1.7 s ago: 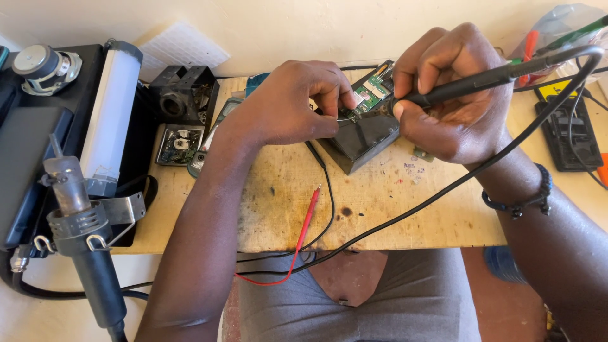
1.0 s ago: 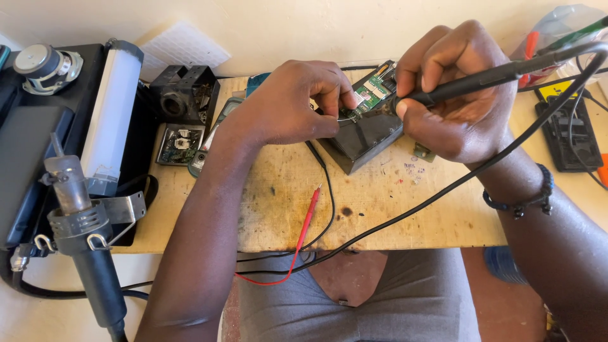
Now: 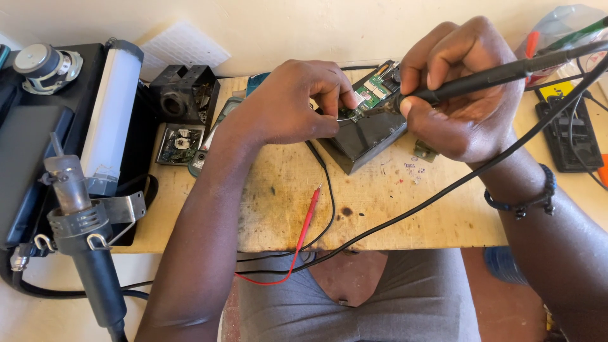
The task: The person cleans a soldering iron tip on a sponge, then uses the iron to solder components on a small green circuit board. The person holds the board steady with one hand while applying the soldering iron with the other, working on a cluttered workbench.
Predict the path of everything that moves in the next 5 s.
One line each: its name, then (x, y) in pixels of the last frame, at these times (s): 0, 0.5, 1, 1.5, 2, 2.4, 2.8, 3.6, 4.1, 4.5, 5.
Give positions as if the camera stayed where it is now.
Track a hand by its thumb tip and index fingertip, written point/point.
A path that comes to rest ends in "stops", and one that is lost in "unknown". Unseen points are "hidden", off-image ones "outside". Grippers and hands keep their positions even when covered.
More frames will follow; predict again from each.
right hand: (406, 101)/(439, 77) (400, 105)/(430, 83) stops

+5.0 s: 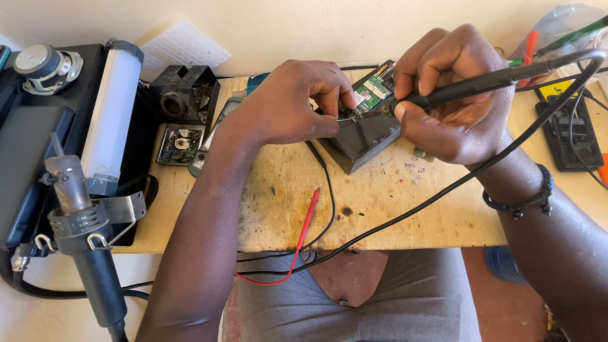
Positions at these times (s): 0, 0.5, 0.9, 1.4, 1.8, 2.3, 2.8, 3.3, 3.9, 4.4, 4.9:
black soldering iron: (461, 89) (462, 89) (462, 89) (461, 89) (463, 86) (461, 88) (465, 87) (484, 76) (476, 75) (465, 81) (461, 85)
right hand: (397, 106)/(430, 85) (397, 106)/(430, 85) (400, 105)/(430, 86) (397, 106)/(430, 86) (401, 104)/(431, 82) (399, 106)/(429, 85) (401, 103)/(431, 83) (420, 87)/(460, 66) (418, 93)/(448, 70) (407, 99)/(435, 76) (402, 100)/(432, 80)

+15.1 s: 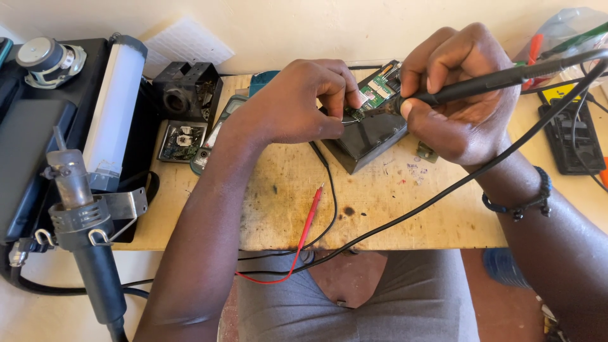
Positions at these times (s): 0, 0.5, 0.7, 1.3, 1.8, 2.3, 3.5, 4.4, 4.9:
black soldering iron: (468, 86) (469, 87) (467, 88) (483, 80) (498, 4) outside (488, 2) outside (453, 38)
small green circuit board: (375, 93) (375, 93) (375, 93) (375, 93) (375, 93) (375, 93) (362, 108) (363, 103) (363, 112)
black rectangular box: (370, 123) (370, 123) (370, 123) (370, 123) (370, 123) (370, 123) (375, 121) (378, 118) (381, 118)
thin silver solder wire: (350, 122) (350, 122) (350, 122) (349, 121) (306, 67) hidden hidden hidden hidden
left hand: (335, 127)/(331, 128) (334, 125)/(329, 127) (334, 126)/(330, 127) (334, 126)/(330, 126) (299, 71)/(300, 76) (325, 68)/(324, 76) (354, 134)/(348, 130) (359, 125)/(369, 112) (360, 144)/(366, 120)
right hand: (406, 101)/(437, 82) (407, 102)/(439, 83) (407, 103)/(437, 82) (418, 93)/(454, 70) outside/(522, 5) outside outside outside (435, 35)/(442, 28)

